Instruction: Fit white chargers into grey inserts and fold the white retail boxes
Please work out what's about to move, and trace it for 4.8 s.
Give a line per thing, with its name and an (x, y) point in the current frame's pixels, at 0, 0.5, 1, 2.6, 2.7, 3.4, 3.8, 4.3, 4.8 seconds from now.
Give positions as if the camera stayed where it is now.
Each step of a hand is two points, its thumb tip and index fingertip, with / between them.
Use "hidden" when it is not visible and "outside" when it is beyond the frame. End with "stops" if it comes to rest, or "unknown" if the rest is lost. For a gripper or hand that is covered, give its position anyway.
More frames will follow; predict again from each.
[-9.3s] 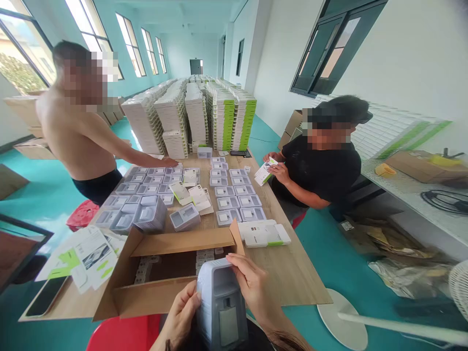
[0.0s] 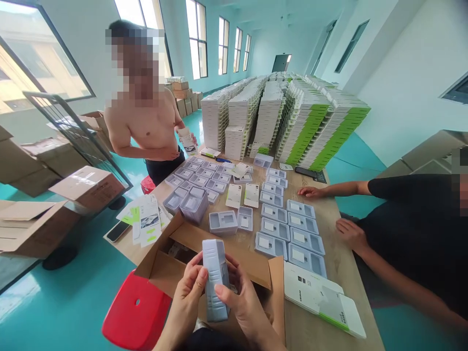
grey plastic insert: (216, 279) (266, 271) (259, 272) (199, 270) (200, 270) (222, 276) (223, 277) (222, 263) (223, 265)
white charger: hidden hidden hidden hidden hidden (228, 304) (226, 303) (227, 283) (231, 283)
grey plastic insert: hidden (226, 219) (218, 214) (214, 213) stops
left hand: (204, 268)/(212, 277) (219, 204)/(219, 207) (220, 217)/(216, 215) (175, 250)/(209, 247) (178, 250)/(209, 248) (215, 269)/(222, 265) (230, 306)/(226, 270) (229, 296)/(234, 274) (233, 284)/(226, 272)
right hand: (219, 282)/(221, 255) (269, 271)/(263, 259) (257, 276)/(266, 260) (243, 273)/(243, 273) (247, 279)/(245, 279) (232, 297)/(226, 294) (232, 291)/(233, 297) (239, 289)/(233, 267) (237, 283)/(234, 284)

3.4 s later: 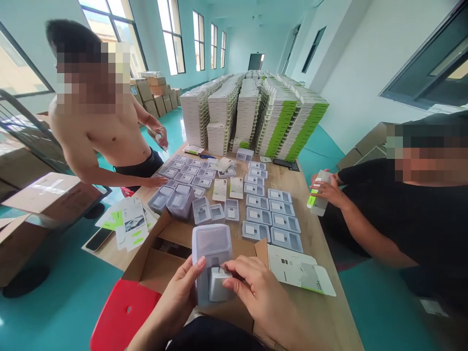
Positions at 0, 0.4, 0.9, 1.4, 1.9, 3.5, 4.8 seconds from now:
grey plastic insert: (212, 261) (212, 262) (209, 250) (209, 252) (210, 254) (234, 206) (234, 207)
white charger: (219, 285) (217, 285) (215, 267) (218, 266) (219, 269) (234, 208) (234, 210)
grey plastic insert: (201, 210) (201, 210) (201, 210) (201, 210) (201, 210) (201, 210) (226, 239)
left hand: (205, 257)/(212, 253) (221, 286)/(216, 257) (220, 277)/(223, 259) (222, 266)/(216, 258) (229, 272)/(221, 262) (181, 255)/(184, 255) (222, 247)/(220, 259)
right hand: (223, 279)/(217, 278) (222, 274)/(224, 279) (228, 270)/(222, 253) (227, 265)/(224, 267) (228, 264)/(226, 279) (233, 207)/(237, 207) (236, 246)/(224, 248)

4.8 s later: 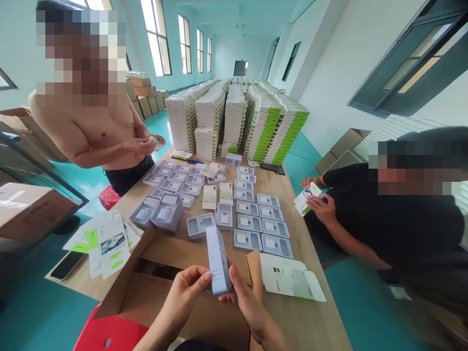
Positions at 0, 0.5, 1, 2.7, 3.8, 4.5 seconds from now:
grey plastic insert: (217, 259) (193, 267) hidden (208, 342) (227, 336) (226, 339)
grey plastic insert: hidden (230, 256) (198, 222) stops
left hand: (213, 272)/(211, 284) (180, 278)/(182, 281) unknown
right hand: (228, 267)/(215, 267) (223, 269)/(229, 254) (198, 240)/(208, 220) (218, 286)/(220, 282) outside/(248, 327) outside/(233, 342)

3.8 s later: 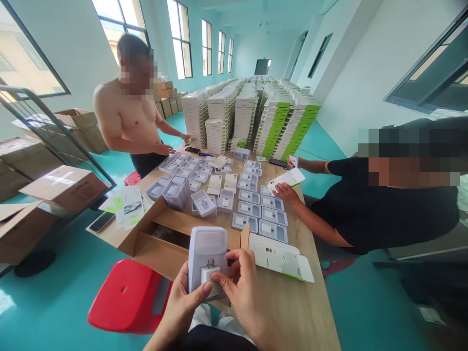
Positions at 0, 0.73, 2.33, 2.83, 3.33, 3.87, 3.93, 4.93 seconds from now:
grey plastic insert: (208, 261) (207, 263) (226, 194) stops
white charger: (210, 280) (209, 278) (228, 197) stops
grey plastic insert: (203, 203) (203, 203) (203, 203) (204, 201) (201, 215) (206, 226) stops
left hand: (211, 281)/(206, 262) (205, 272)/(201, 265) (191, 271)/(186, 274) (207, 203)/(207, 206) (197, 222)/(199, 219) (200, 233)/(203, 229) (200, 235)/(205, 230) (202, 229)/(205, 228)
right hand: (214, 269)/(225, 260) (212, 279)/(212, 266) (211, 269)/(214, 268) unknown

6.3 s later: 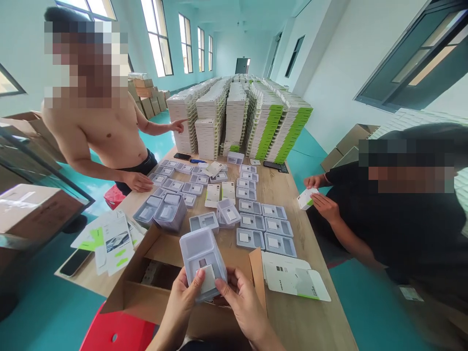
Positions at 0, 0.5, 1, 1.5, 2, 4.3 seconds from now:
grey plastic insert: (203, 263) (230, 208) (229, 209) (228, 211) (236, 214) hidden
white charger: (206, 279) (229, 210) (229, 211) (233, 213) (236, 216) hidden
flat white and green retail box: hidden hidden hidden (119, 230) (119, 230) (137, 238)
left hand: (201, 266)/(203, 264) (175, 271)/(178, 270) (174, 273)/(178, 274) (174, 277)/(177, 278) (165, 282)/(170, 284) (123, 252)/(122, 254)
right hand: (219, 275)/(216, 271) (230, 207)/(232, 209) (234, 213)/(238, 213) (232, 213)/(238, 211) (233, 217)/(238, 214) (225, 280)/(215, 278)

